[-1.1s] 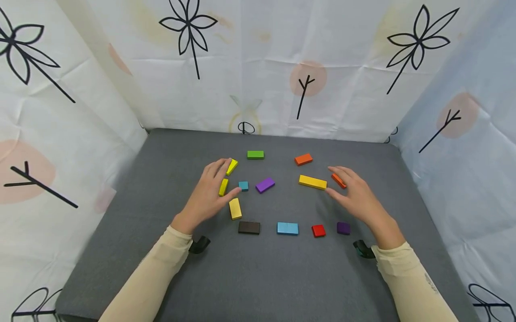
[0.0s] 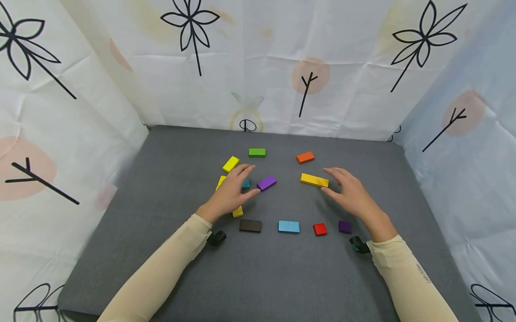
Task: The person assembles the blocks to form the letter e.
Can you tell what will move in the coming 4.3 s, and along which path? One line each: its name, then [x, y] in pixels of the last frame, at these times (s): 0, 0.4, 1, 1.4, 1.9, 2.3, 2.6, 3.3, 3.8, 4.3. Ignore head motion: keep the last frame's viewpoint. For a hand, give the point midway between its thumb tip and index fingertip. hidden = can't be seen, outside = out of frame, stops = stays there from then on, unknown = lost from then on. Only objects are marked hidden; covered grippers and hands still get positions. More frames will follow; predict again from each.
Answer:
long yellow block: [314, 180] [314, 180] [314, 180] [314, 180] [314, 180] [314, 180] [314, 179] [313, 179] [308, 180] [303, 182]
right hand: [323, 180] [323, 180] [321, 180] [320, 179] [319, 179] [318, 180] [319, 181] [318, 181] [313, 183] [307, 184]

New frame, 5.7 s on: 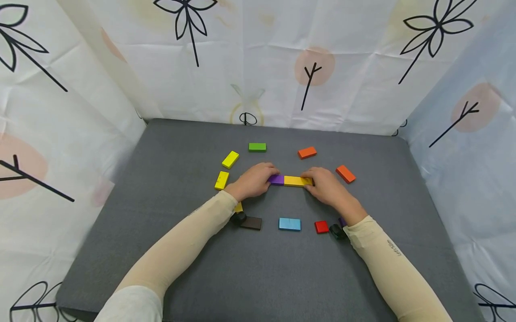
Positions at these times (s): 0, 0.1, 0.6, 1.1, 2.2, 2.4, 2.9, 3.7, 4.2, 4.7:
small teal square block: hidden hidden hidden [245, 180] [245, 180] [245, 180] [245, 179] [250, 176] [256, 175] [259, 177]
left hand: [275, 179] [275, 178] [274, 177] [255, 163] [246, 178] [246, 179] [246, 180] [251, 177] [257, 176] [260, 177]
right hand: [302, 182] [302, 182] [300, 181] [295, 180] [285, 189] stops

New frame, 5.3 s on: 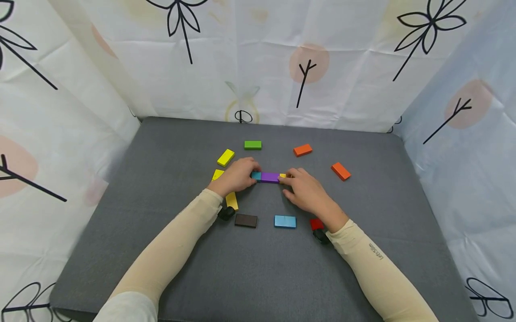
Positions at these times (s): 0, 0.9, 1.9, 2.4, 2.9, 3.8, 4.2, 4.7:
left hand: [257, 177] [258, 177] [258, 177] [268, 175] [283, 189] [285, 194] [285, 195] unknown
right hand: [280, 186] [280, 186] [281, 184] [293, 173] [306, 169] [318, 164] [327, 160] [341, 160]

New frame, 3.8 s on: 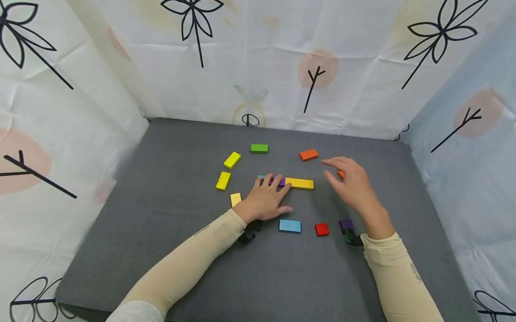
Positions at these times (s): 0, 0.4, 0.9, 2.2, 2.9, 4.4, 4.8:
right hand: [325, 169] [335, 165] [348, 165] [353, 176] [348, 177] [342, 173] [341, 173]

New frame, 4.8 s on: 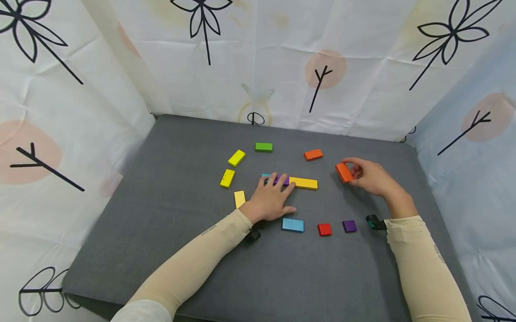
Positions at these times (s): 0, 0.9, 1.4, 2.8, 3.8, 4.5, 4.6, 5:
orange rectangular block: [344, 173] [339, 171] [334, 169] [323, 171] [318, 172] stops
right hand: [346, 173] [340, 171] [335, 170] [324, 171] [318, 173] stops

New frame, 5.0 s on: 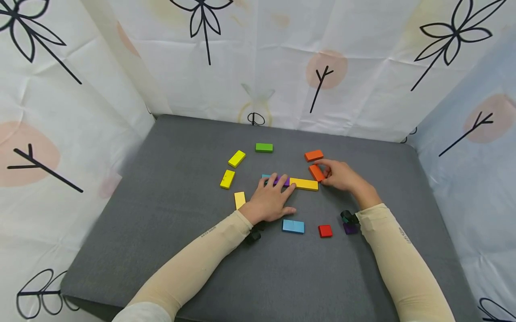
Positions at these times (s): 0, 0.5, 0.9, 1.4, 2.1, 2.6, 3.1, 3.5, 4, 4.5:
right hand: [318, 174] [318, 173] [321, 169] [323, 159] [322, 153] [317, 155] [314, 155] [316, 152] [314, 150] [312, 150]

